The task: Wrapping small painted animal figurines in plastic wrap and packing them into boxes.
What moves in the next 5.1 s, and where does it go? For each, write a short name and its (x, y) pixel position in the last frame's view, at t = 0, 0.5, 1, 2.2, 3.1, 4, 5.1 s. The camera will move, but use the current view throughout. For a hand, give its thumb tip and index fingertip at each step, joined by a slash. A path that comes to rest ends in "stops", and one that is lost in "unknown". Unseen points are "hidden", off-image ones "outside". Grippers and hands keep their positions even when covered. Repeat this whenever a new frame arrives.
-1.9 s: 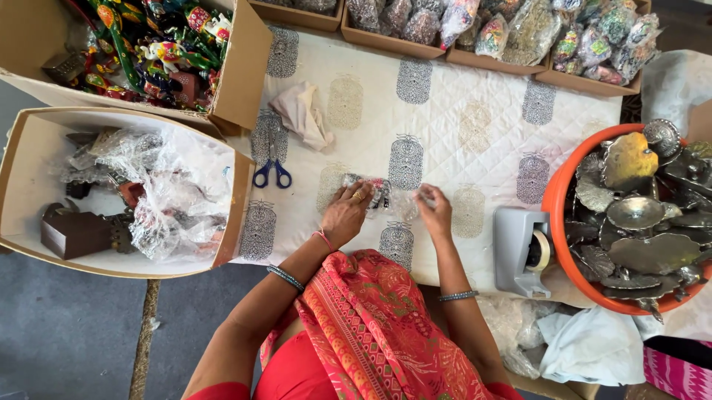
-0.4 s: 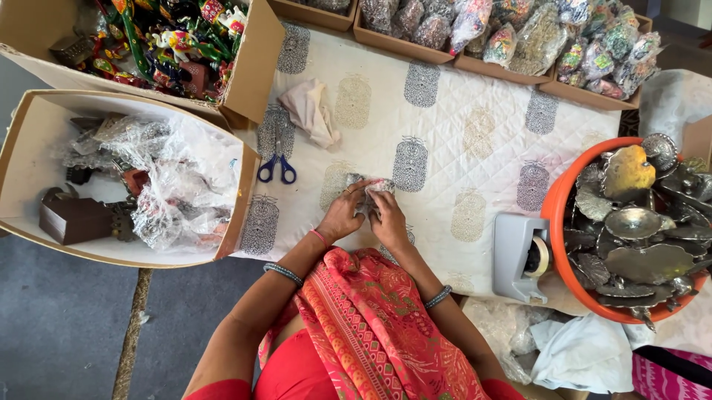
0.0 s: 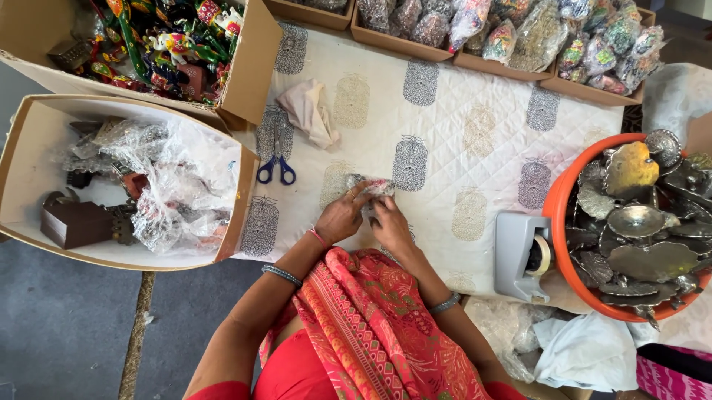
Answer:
left hand: (359, 214)/(371, 194) (353, 212)/(370, 196) (351, 214)/(370, 193) (345, 219)/(364, 196) (366, 198)/(364, 191) (361, 208)/(367, 196) (356, 204)/(361, 184)
right hand: (371, 220)/(371, 203) (388, 217)/(392, 213) (378, 206)/(381, 202) (377, 197)/(379, 184) (375, 192)/(387, 175) stops

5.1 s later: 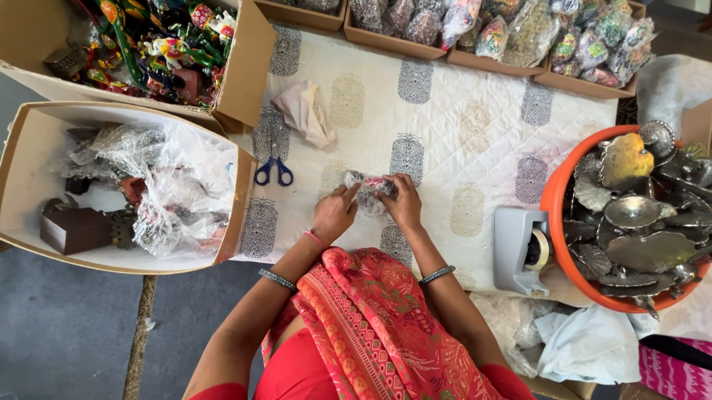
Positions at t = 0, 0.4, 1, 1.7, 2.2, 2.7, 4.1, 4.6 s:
small painted figurine in bubble wrap: (370, 187) (369, 184) (370, 184) (366, 184) (379, 183) (383, 180) (381, 171) (379, 170)
left hand: (355, 203)/(360, 183) (370, 218)/(366, 188) (358, 223)/(367, 191) (350, 220)/(364, 192) (370, 223)/(379, 190) (382, 202)/(385, 186) (373, 201)/(383, 179) (368, 208)/(382, 177)
right hand: (374, 193)/(384, 177) (374, 191)/(386, 175) (372, 199)/(386, 174) (415, 213)/(424, 199) (561, 286)/(563, 282) (545, 290)/(544, 286) (555, 316)/(560, 323) (421, 206)/(423, 207)

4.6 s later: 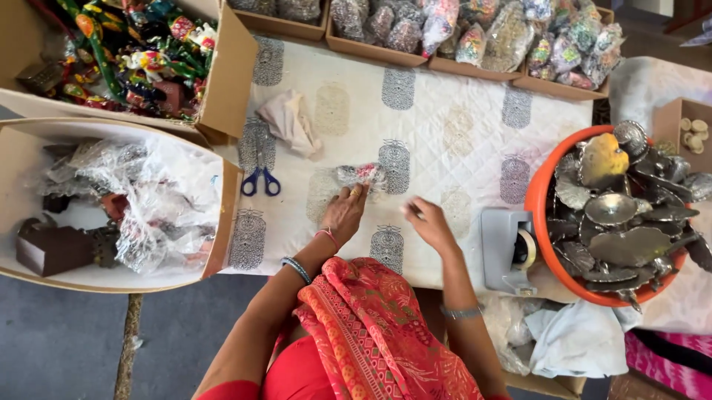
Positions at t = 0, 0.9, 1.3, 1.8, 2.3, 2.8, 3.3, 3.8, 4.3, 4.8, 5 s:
small painted figurine in bubble wrap: (362, 176) (365, 176) (366, 177) (366, 181) (362, 182) (376, 177) (373, 171) (377, 166) stops
left hand: (351, 213)/(364, 182) (352, 215)/(366, 184) (351, 214)/(367, 183) (351, 202)/(346, 181) (345, 191)/(337, 166) (359, 185)/(360, 176) (362, 176)/(359, 169) (367, 167)/(367, 162) stops
right hand: (403, 211)/(406, 211) (367, 179)/(389, 165) (383, 165)/(392, 159) (376, 181)/(389, 169) (382, 178)/(383, 181) (388, 190)/(398, 172) (377, 175)/(386, 164) (377, 175)/(378, 163) (389, 165)/(392, 152) (382, 177)/(387, 163) (380, 176)/(382, 164)

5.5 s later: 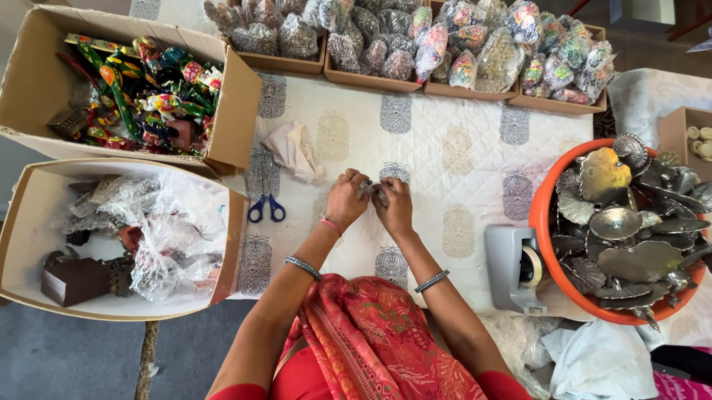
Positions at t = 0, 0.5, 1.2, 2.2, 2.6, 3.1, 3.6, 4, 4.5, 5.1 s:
small painted figurine in bubble wrap: (370, 190) (367, 189) (361, 188) (371, 186) (373, 193) (361, 210) (363, 204) (362, 205) (362, 205) (361, 190)
left hand: (364, 190)/(366, 179) (356, 197)/(356, 176) (360, 192)/(358, 185) (361, 189)/(360, 184) (358, 198)/(360, 191) (335, 219)/(331, 209) (353, 209)/(348, 196) (353, 213)/(349, 193) (332, 219)/(328, 208) (326, 218)/(330, 213)
right hand: (374, 197)/(375, 185) (372, 195)/(377, 183) (368, 188)/(368, 183) (376, 195)/(380, 182) (392, 184)/(392, 183) (373, 216)/(378, 206) (381, 211)/(382, 196) (369, 217)/(376, 189) (368, 219)/(373, 187) (371, 195)/(375, 177)

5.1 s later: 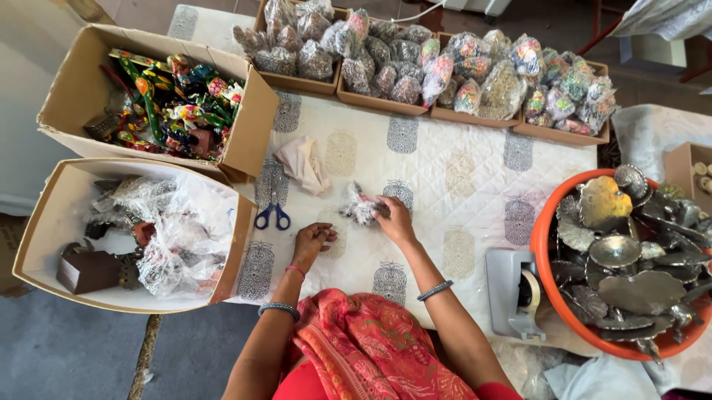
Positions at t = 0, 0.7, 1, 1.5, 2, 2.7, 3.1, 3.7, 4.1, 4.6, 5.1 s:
small painted figurine in bubble wrap: (363, 207) (365, 203) (363, 207) (344, 220) (338, 223) (342, 226) (350, 218) (354, 212) (364, 220) (372, 216) (395, 177)
left hand: (327, 231)/(332, 227) (333, 231)/(339, 226) (334, 226)/(341, 221) (340, 232)/(330, 198) (342, 229)/(341, 216) (340, 228)/(339, 207) (344, 225)/(345, 212) (344, 242)/(341, 202) (340, 239)/(342, 204) (322, 230)/(326, 213) (326, 230)/(331, 216)
right hand: (372, 212)/(377, 195) (370, 208)/(380, 199) (365, 213)/(380, 208) (353, 230)/(359, 207) (346, 234)/(351, 217) (347, 238)/(355, 218) (362, 227)/(369, 202) (349, 211)/(370, 205) (355, 231)/(376, 211) (370, 224)/(389, 214) (396, 189)/(408, 176)

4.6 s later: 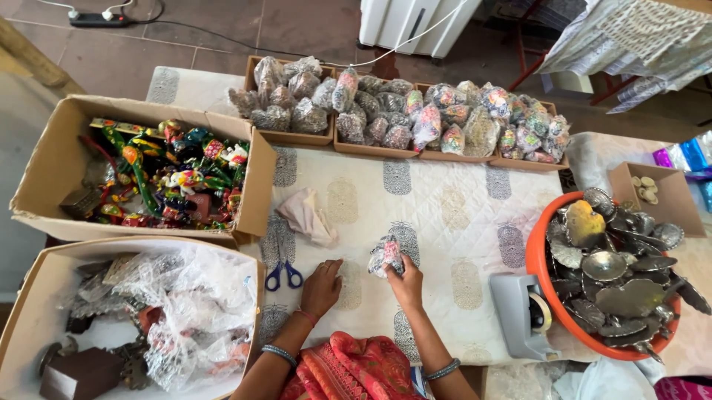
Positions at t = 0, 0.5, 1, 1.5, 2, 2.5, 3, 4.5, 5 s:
small painted figurine in bubble wrap: (386, 257) (402, 217) (395, 165) (404, 104) (396, 82) (394, 85) (381, 90) stops
pale pink cloth: (306, 216) (306, 216) (306, 216) (306, 216) (306, 216) (306, 216) (306, 216) (399, 233) (400, 235)
left hand: (340, 278)/(342, 261) (343, 278)/(344, 263) (344, 276)/(346, 260) (344, 277)/(346, 261) (347, 277)/(347, 261) (347, 277)/(348, 260) (346, 274)/(348, 258) (194, 222)/(190, 214) (180, 198)/(178, 191)
right hand: (384, 265)/(399, 252) (404, 227)/(412, 214) (401, 172)/(404, 162) (408, 109)/(416, 98) (404, 91)/(406, 76) (401, 98)/(400, 82) (362, 189)/(365, 176) (403, 261)/(406, 247) (403, 264)/(405, 250)

